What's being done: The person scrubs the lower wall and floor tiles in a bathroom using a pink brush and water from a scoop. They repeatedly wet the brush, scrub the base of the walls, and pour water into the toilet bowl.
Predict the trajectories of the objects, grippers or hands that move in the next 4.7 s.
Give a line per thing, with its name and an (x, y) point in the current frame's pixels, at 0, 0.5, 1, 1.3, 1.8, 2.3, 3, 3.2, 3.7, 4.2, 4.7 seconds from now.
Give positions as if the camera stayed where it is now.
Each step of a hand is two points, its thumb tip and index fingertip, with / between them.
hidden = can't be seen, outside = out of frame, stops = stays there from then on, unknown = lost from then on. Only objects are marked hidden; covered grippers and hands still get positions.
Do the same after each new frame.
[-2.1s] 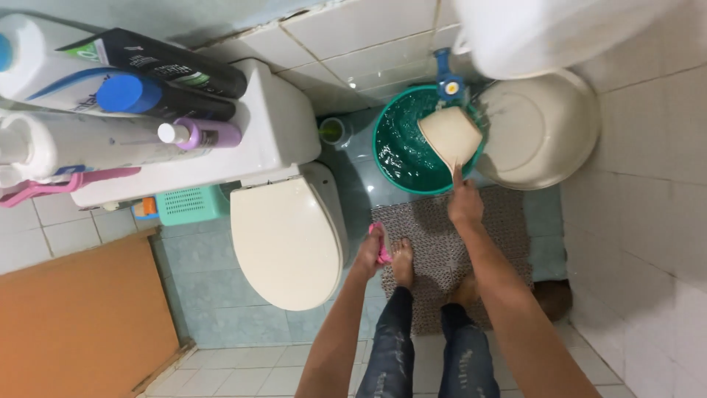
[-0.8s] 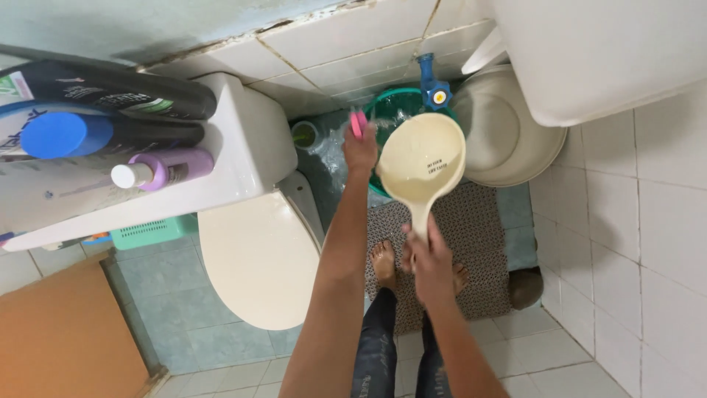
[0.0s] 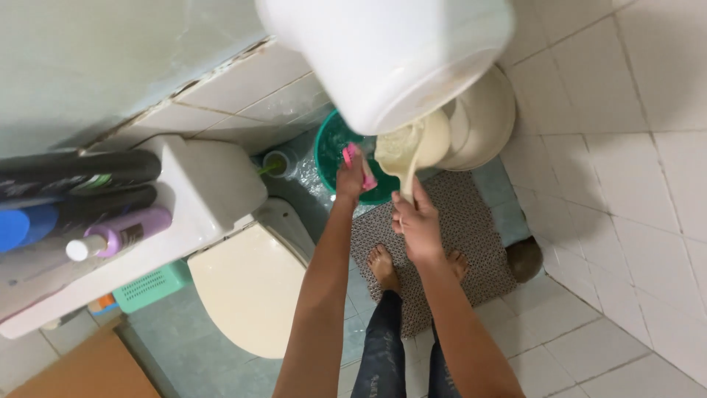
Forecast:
cream plastic water scoop: (411, 145) (525, 142) (539, 236) (550, 238) (388, 136) (380, 153) (430, 123) (480, 95) (441, 126) (480, 123) (597, 10)
pink scrub brush: (359, 166) (381, 159) (341, 209) (366, 200) (342, 186) (330, 155) (337, 106) (331, 81) (311, 80) (290, 79) (339, 42)
left hand: (364, 151)/(358, 163) (367, 135)/(372, 149) (331, 194)/(339, 205) (356, 186)/(365, 196) (326, 171)/(337, 181) (338, 147)/(330, 159) (349, 94)/(347, 110) (339, 63)/(340, 84) (347, 102)/(353, 83) (279, 88)/(297, 66) (369, 47)/(379, 34)
right hand: (400, 196)/(413, 177) (523, 209)/(511, 187) (519, 257)/(526, 254) (508, 238)/(518, 239) (401, 191)/(399, 165) (403, 179)/(406, 176) (471, 204)/(474, 177) (510, 181)/(495, 159) (473, 219)/(481, 175) (507, 224)/(505, 189) (646, 148)/(615, 110)

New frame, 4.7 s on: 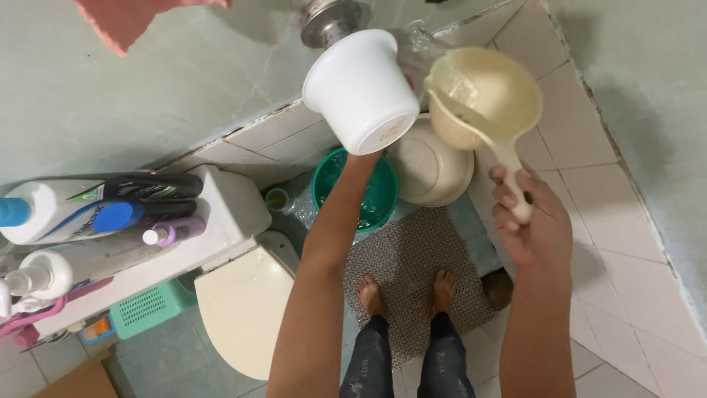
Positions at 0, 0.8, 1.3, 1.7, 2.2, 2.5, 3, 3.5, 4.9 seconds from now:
cream plastic water scoop: (484, 102) (536, 164) (542, 124) (509, 194) (435, 164) (380, 182) (405, 173) (538, 114) (438, 171)
pink scrub brush: (338, 110) (405, 68) (444, 58) (428, 85) (373, 160) (349, 219) (352, 242) (415, 202) (371, 248)
left hand: (359, 114)/(365, 106) (392, 74)/(415, 54) (443, 68)/(475, 48) (441, 95)/(447, 78) (383, 162)/(367, 162) (345, 206)/(341, 216) (350, 228)/(353, 242) (407, 190)/(411, 203) (359, 245)/(370, 243)
right hand: (516, 175)/(506, 155) (557, 232)/(541, 204) (585, 191)/(555, 172) (526, 210)/(524, 211) (445, 203)/(443, 189) (392, 224)/(387, 205) (448, 196)/(431, 194) (565, 180)/(540, 167) (452, 202)/(446, 204)

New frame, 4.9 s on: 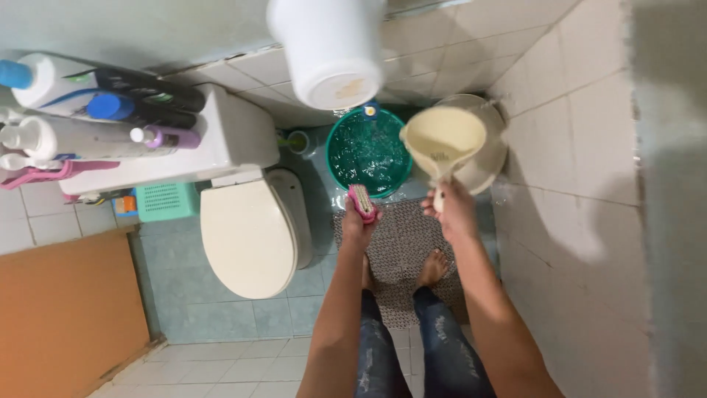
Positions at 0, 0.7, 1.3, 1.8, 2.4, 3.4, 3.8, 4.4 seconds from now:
cream plastic water scoop: (443, 143) (336, 158) (324, 149) (290, 107) (340, 141) (332, 170) (373, 139) (357, 158)
pink scrub brush: (362, 203) (311, 199) (281, 88) (277, 89) (301, 114) (287, 148) (281, 193) (281, 201)
left hand: (350, 196)/(364, 199) (307, 188)/(316, 197) (278, 86)/(279, 81) (274, 88)/(275, 86) (301, 105)/(307, 114) (288, 172)/(279, 138) (286, 204)/(269, 187) (290, 205)/(278, 204)
right hand: (445, 178)/(440, 180) (342, 200)/(355, 187) (334, 220)/(352, 201) (284, 196)/(309, 164) (315, 213)/(341, 186) (333, 204)/(349, 198) (360, 174)/(372, 167) (365, 179)/(374, 179)

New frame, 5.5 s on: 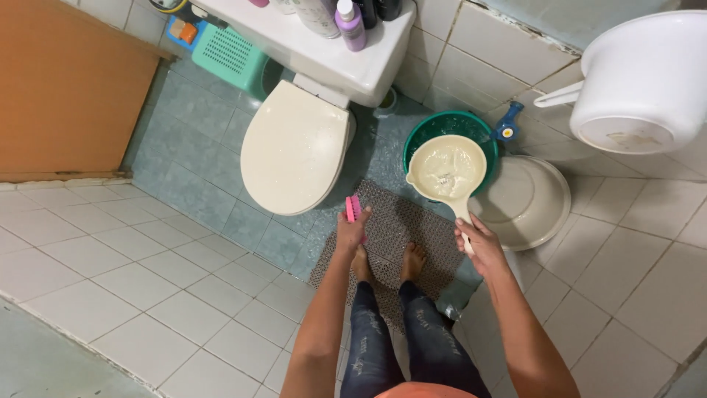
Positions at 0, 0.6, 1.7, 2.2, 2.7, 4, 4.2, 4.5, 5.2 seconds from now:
cream plastic water scoop: (446, 170) (413, 186) (186, 188) (83, 115) (37, 38) (110, 5) (115, 4) (110, 11) (158, 106)
pink scrub brush: (353, 211) (354, 221) (195, 290) (119, 259) (46, 194) outside outside outside outside
left hand: (374, 208)/(357, 213) (367, 209)/(357, 222) (157, 293)/(190, 291) (81, 257)/(114, 256) (9, 187)/(36, 187) outside outside (122, 19)/(128, 24) (184, 103)/(193, 89)
right hand: (455, 219)/(463, 212) (429, 233)/(438, 225) (228, 237)/(234, 221) (112, 160)/(132, 148) (49, 80)/(74, 77) (59, 40)/(96, 47) (59, 41)/(94, 47) (53, 47)/(92, 52) (95, 146)/(135, 146)

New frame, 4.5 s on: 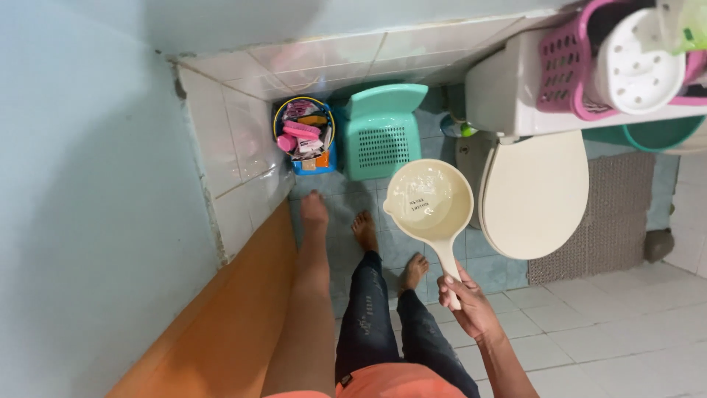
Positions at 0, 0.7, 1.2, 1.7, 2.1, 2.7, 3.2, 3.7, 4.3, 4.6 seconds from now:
cream plastic water scoop: (430, 202) (515, 252) (616, 283) (672, 294) (704, 308) (635, 285) (587, 246) (629, 221) (616, 287) (644, 304)
cream toilet lid with seat: (537, 193) (537, 193) (530, 186) (562, 192) (584, 193) (588, 121) (629, 134) (612, 130) (625, 139) (633, 127)
left hand: (316, 195)/(319, 194) (440, 227)/(428, 209) (505, 228)/(493, 237) (548, 235)/(525, 237) (562, 214)/(554, 224) (566, 132)/(556, 142) (624, 157)/(689, 138) (632, 136)/(690, 119) (669, 174)/outside (564, 213)/(563, 220)
right hand: (444, 276)/(440, 252) (535, 329)/(520, 300) (619, 352)/(602, 331) (655, 353)/(647, 346) (676, 362)/(668, 348) (620, 335)/(617, 323) (570, 278)/(568, 262) (599, 264)/(601, 244) (621, 306)/(615, 306) (654, 327)/(647, 327)

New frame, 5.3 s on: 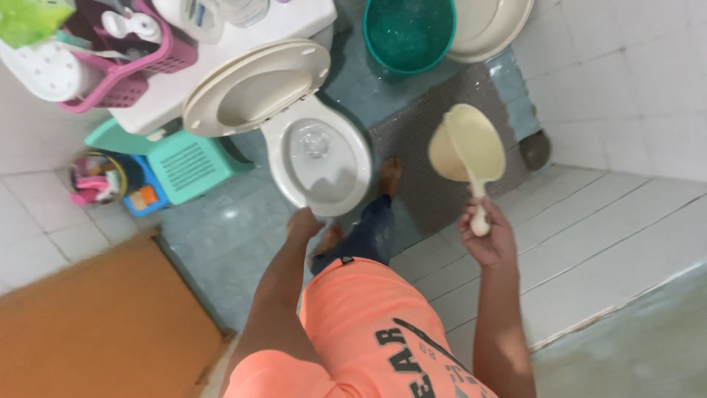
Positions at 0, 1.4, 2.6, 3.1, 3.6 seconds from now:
cream plastic water scoop: (466, 147) (415, 7) (341, 136) (325, 127) (340, 104)
left hand: (326, 226)/(311, 221) (475, 212)/(479, 223) (470, 248)/(474, 247) (469, 251)/(473, 249) (468, 245)/(466, 247)
right hand: (483, 200)/(476, 198) (440, 31)/(436, 33) (375, 137)/(376, 136) (367, 140)/(353, 124) (389, 118)/(373, 106)

